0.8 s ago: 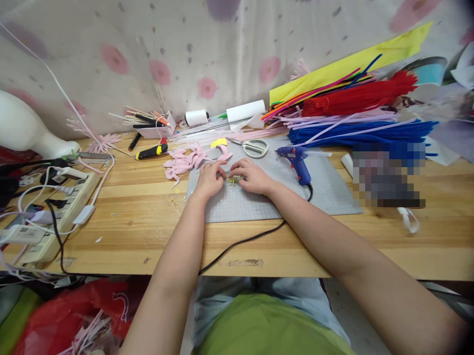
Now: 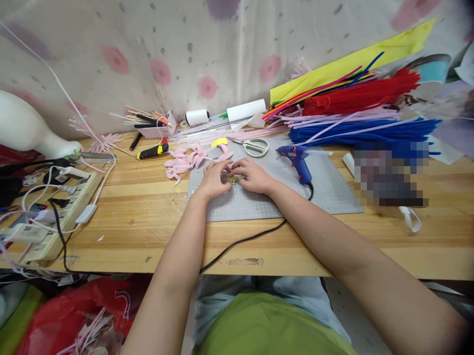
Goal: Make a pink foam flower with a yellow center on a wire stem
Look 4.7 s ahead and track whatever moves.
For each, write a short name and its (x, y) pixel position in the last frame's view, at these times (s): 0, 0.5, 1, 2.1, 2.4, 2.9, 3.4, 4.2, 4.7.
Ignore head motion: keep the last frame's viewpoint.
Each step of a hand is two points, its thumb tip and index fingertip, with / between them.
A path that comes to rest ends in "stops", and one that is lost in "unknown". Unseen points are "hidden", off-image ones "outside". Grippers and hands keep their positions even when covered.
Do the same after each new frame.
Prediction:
left hand: (227, 183)/(233, 163) (234, 180)/(231, 164) (231, 182)/(229, 162) (215, 162)/(217, 159) (210, 174)/(209, 180) (212, 186)/(213, 187) (210, 175)/(207, 174) (223, 172)/(233, 165) (227, 166)/(229, 166)
right hand: (242, 180)/(228, 179) (240, 179)/(228, 178) (240, 178)/(226, 178) (248, 149)/(253, 165) (246, 157)/(250, 154) (289, 179)/(301, 190) (299, 170)/(319, 172) (227, 179)/(233, 171) (233, 172)/(236, 164)

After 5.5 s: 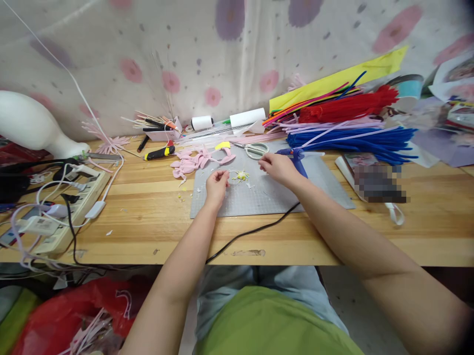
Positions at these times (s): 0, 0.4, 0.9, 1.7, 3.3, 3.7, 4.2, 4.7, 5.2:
blue hot glue gun: (295, 158) (295, 158) (295, 158) (295, 158) hidden (298, 147) (272, 161) (273, 161) (265, 158)
white-handled scissors: (252, 149) (244, 147) (246, 140) (242, 175) (246, 148) stops
left hand: (227, 172)/(227, 173) (219, 170)/(218, 172) (215, 168)/(215, 170) (216, 170)/(216, 168) (228, 173)/(229, 175) (234, 172)/(234, 172) (238, 174)/(240, 174) (231, 175)/(236, 168) (231, 176)/(234, 167)
right hand: (259, 162)/(258, 165) (250, 152)/(249, 151) (245, 147)/(248, 145) (237, 181)/(248, 177) unknown

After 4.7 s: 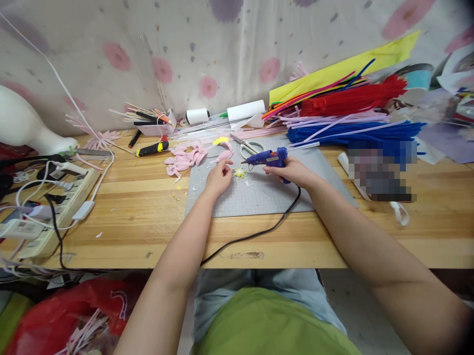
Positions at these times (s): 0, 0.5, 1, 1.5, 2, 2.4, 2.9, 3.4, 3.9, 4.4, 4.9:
blue hot glue gun: (273, 158) (264, 155) (257, 151) (256, 152) (257, 152) stops
right hand: (262, 170)/(269, 172) (257, 167)/(266, 170) (250, 165)/(262, 165) (250, 168)/(262, 166) stops

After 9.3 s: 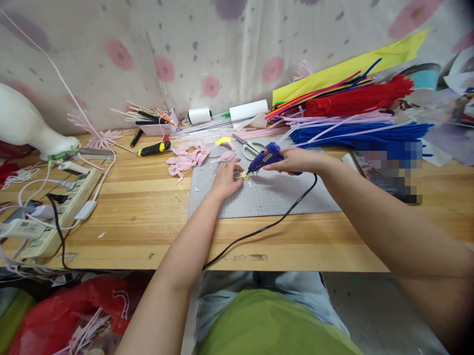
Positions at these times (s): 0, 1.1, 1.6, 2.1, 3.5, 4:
blue hot glue gun: (268, 156) (262, 158) (262, 156) (264, 157) (305, 151) (307, 152)
left hand: (240, 178)/(243, 160) (240, 179)/(242, 160) (240, 178)/(242, 160) (240, 179)/(243, 160) (204, 154)/(203, 154) (222, 164)/(221, 156)
right hand: (262, 169)/(275, 171) (256, 172)/(269, 171) (256, 171)/(268, 169) (258, 172)/(269, 170) (300, 158)/(313, 156) (283, 173)/(291, 182)

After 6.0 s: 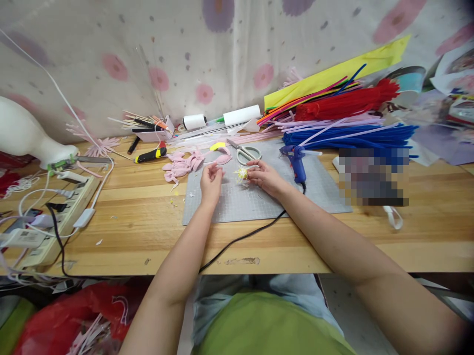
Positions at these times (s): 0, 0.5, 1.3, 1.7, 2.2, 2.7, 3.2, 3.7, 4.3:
yellow flower center with stamens: (242, 175) (240, 176) (240, 177) (237, 177) (238, 177) (236, 177) (226, 172) (211, 161) (188, 152)
left hand: (222, 171)/(219, 164) (235, 172)/(230, 169) (238, 173)/(232, 169) (235, 173)/(229, 169) (235, 172)/(229, 169) (234, 172)/(226, 168) (225, 169)/(219, 168) (208, 160)/(204, 158) (184, 150)/(181, 149)
right hand: (246, 174)/(249, 165) (244, 176)/(245, 167) (243, 175)/(245, 167) (247, 175)/(246, 166) (242, 175)/(245, 167) (246, 173)/(246, 166) (250, 177)/(248, 168) (229, 197)/(232, 179) (205, 188)/(213, 173)

